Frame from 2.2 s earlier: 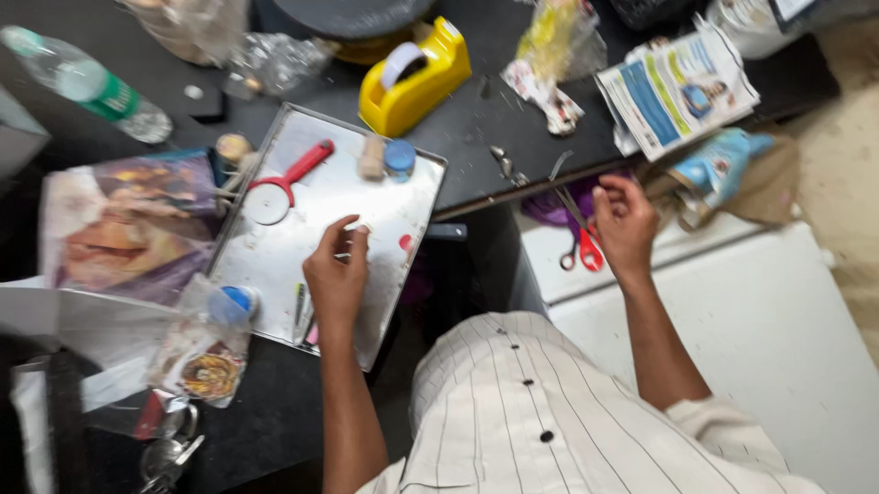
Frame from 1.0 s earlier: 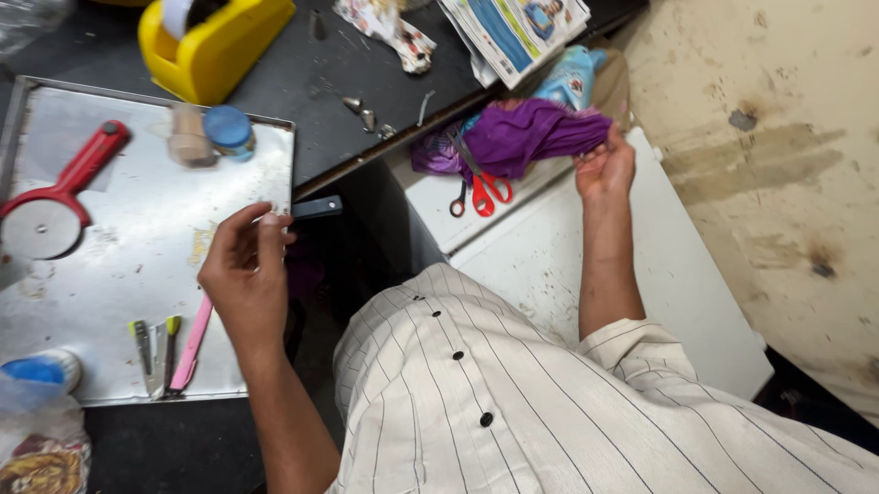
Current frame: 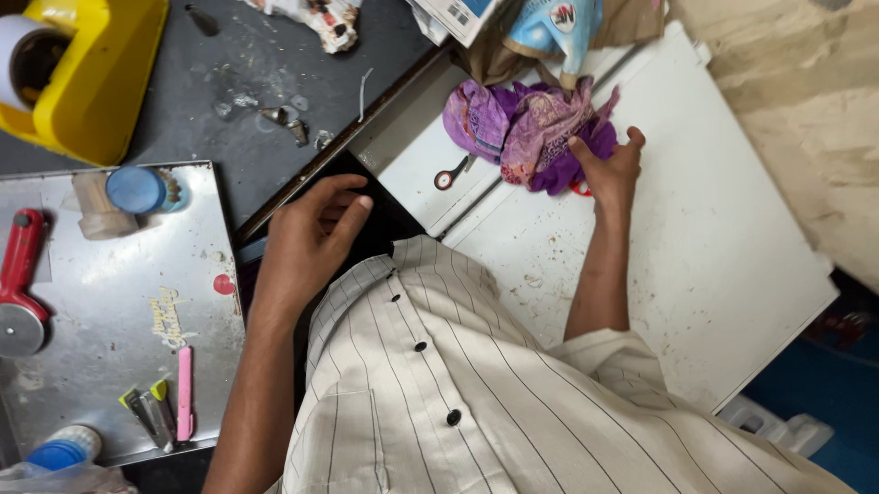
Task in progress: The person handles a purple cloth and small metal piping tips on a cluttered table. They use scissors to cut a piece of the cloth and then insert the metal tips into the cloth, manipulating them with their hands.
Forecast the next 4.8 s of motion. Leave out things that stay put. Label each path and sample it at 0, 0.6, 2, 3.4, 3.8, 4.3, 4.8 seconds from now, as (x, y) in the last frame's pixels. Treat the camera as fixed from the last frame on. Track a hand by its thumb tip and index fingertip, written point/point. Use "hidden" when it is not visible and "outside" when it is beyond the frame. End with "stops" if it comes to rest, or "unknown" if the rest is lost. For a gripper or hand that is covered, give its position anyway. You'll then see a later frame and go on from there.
purple patterned cloth: (529, 130) (540, 130) (491, 75) hidden (481, 74) stops
small metal piping tip: hidden hidden (417, 112) (254, 154) (325, 137) (311, 124) (314, 152)
red-handled scissors: (581, 187) (581, 187) (581, 187) (581, 187) (581, 187) (581, 187) (570, 203)
black-handled scissors: (452, 173) (452, 173) (452, 173) (452, 173) (452, 173) (480, 201) (489, 180)
left hand: (364, 204)/(359, 182) (373, 146)/(363, 116) (408, 127)/(408, 118) (273, 156)/(233, 138) (334, 136)/(330, 119) (320, 135)/(295, 104) (316, 160)/(298, 141)
right hand: (575, 141)/(625, 129) (540, 124)/(560, 90) (666, 53)/outside unknown

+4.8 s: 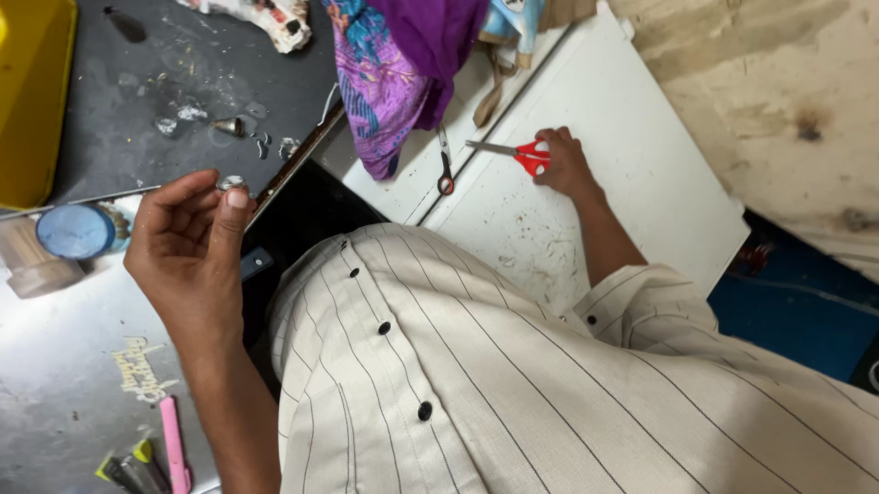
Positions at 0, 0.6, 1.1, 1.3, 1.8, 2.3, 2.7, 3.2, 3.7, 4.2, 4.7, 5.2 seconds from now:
small metal piping tip: (232, 184) (222, 188) hidden hidden hidden outside (117, 149) (76, 165) (249, 138) (328, 109) (204, 71) (174, 45)
red-handled scissors: (525, 154) outside hidden hidden hidden hidden hidden hidden hidden hidden hidden hidden
right hand: (535, 184)/(536, 137) (672, 82)/(699, 57) outside unknown

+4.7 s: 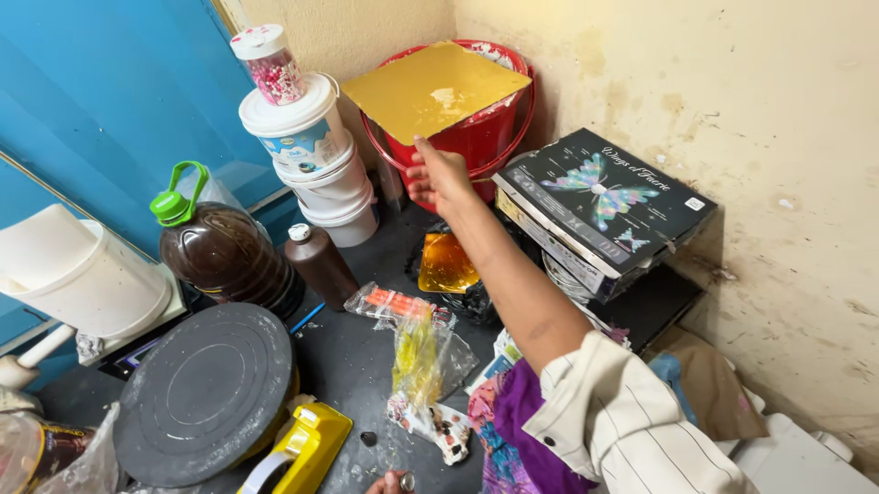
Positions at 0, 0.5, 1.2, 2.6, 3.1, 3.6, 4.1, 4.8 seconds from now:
small metal piping tip: (407, 482) (395, 467) hidden (357, 447) (323, 467) outside (350, 474) (363, 463)
black-handled scissors: outside outside outside outside outside outside (584, 476) outside
square gold cake board: (437, 89) (409, 60) (426, 32) hidden hidden hidden hidden hidden
left hand: (399, 431)/(414, 440) (389, 417)/(401, 424) (390, 397)/(399, 399) (354, 457)/(350, 444) (305, 475)/(324, 466) outside (333, 478)/(346, 470) (356, 463)/(362, 457)
right hand: (419, 137)/(415, 155) (413, 97)/(409, 100) (427, 76)/(424, 110) (460, 395)/(459, 397) (450, 384)/(453, 383) (530, 445)/(539, 444) (571, 489)/(589, 470) outside

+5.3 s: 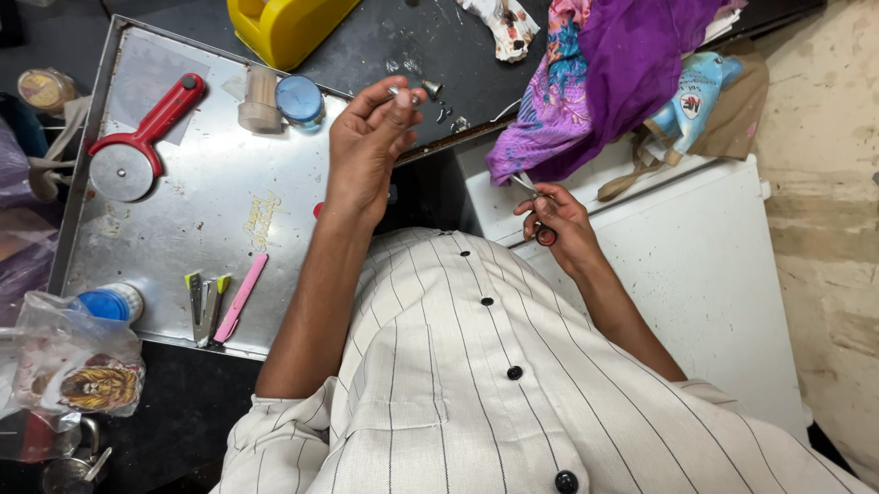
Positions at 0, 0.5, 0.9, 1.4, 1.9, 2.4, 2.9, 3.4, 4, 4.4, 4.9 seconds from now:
purple patterned cloth: (604, 75) (581, 71) (601, 59) (595, 89) (605, 71) (610, 60) stops
small metal piping tip: (408, 96) (472, 69) (443, 71) (467, 101) (489, 122) (464, 120) (486, 116) (460, 99) (488, 101) (559, 117) (564, 109)
black-handled scissors: (536, 200) (547, 150) (719, 51) (677, 164) (704, 97) (820, 25) (640, 233) (656, 172) (611, 177) (578, 165) (579, 155)
left hand: (407, 101)/(407, 87) (481, 80)/(482, 60) (459, 79)/(456, 64) (481, 106)/(479, 98) (502, 127)/(501, 120) (477, 123)/(476, 117) (498, 120)/(496, 114) (477, 105)/(473, 95) (504, 110)/(502, 99) (569, 130)/(573, 113) (565, 123)/(580, 115)
right hand: (540, 197)/(531, 186) (550, 147)/(543, 132) (686, 58)/(687, 56) (681, 174)/(682, 175) (701, 134)/(698, 131) (849, 48)/(851, 53) (651, 242)/(644, 241) (666, 175)/(651, 177) (627, 186)/(614, 179) (600, 182)/(598, 172) (598, 175)/(597, 163)

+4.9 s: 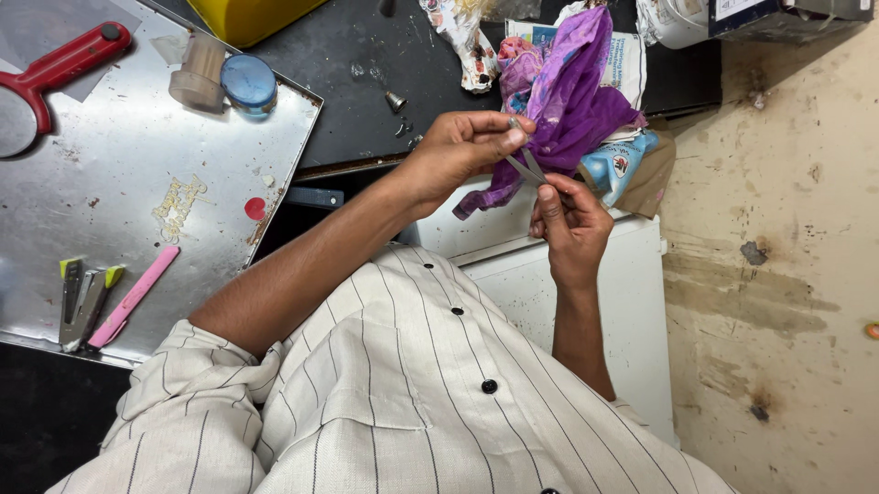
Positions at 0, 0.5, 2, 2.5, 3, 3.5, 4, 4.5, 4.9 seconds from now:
small metal piping tip: (515, 125) (487, 106) (524, 123) (547, 136) (550, 98) (559, 89) (540, 84) (546, 73) (559, 81)
black-handled scissors: (540, 178) (552, 173) (535, 159) (544, 166) (553, 145) (553, 124) (527, 122) (549, 109) (536, 122)
left hand: (516, 139)/(529, 131) (490, 109)/(508, 106) (521, 123)/(538, 124) (547, 139)/(569, 133) (562, 117)/(572, 98) (558, 100)/(581, 67) (542, 93)/(564, 71) (555, 100)/(569, 39) (559, 101)/(577, 35)
right hand: (543, 191)/(541, 179) (551, 188)/(558, 175) (537, 174)/(542, 155) (549, 172)/(535, 167) (557, 148)/(563, 134) (559, 138)/(554, 125) (543, 126)/(523, 141) (552, 118)/(554, 107) (547, 132)/(524, 136)

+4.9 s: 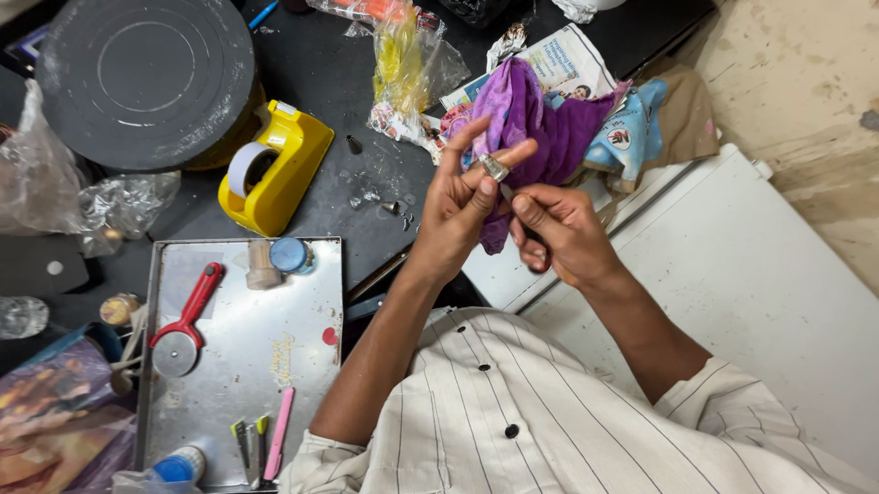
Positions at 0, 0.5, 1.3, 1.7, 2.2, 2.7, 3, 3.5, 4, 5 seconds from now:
purple patterned cloth: (529, 123) (529, 123) (529, 123) (554, 158) (554, 122) stops
small metal piping tip: (493, 167) (503, 171) (493, 153) (454, 158) (430, 145) (454, 134) (506, 136) (490, 125) (512, 130) (516, 133)
black-handled scissors: (511, 198) (518, 199) (557, 239) (609, 102) (530, 169) (525, 185) (533, 164) (518, 163) (540, 169) (549, 173)
left hand: (492, 180)/(494, 136) (510, 180)/(523, 163) (487, 161)/(510, 145) (437, 158)/(456, 146) (406, 140)/(440, 141) (458, 135)/(477, 125) (509, 140)/(525, 133) (495, 129)/(517, 121) (517, 142)/(534, 123) (523, 144)/(533, 123)
right hand: (523, 200)/(509, 211) (521, 205)/(513, 206) (570, 230)/(549, 250) (600, 130)/(587, 134) (533, 183)/(521, 174) (528, 197)/(523, 183) (534, 177)/(538, 159) (519, 177)/(520, 162) (540, 181)/(536, 168) (546, 188)/(546, 172)

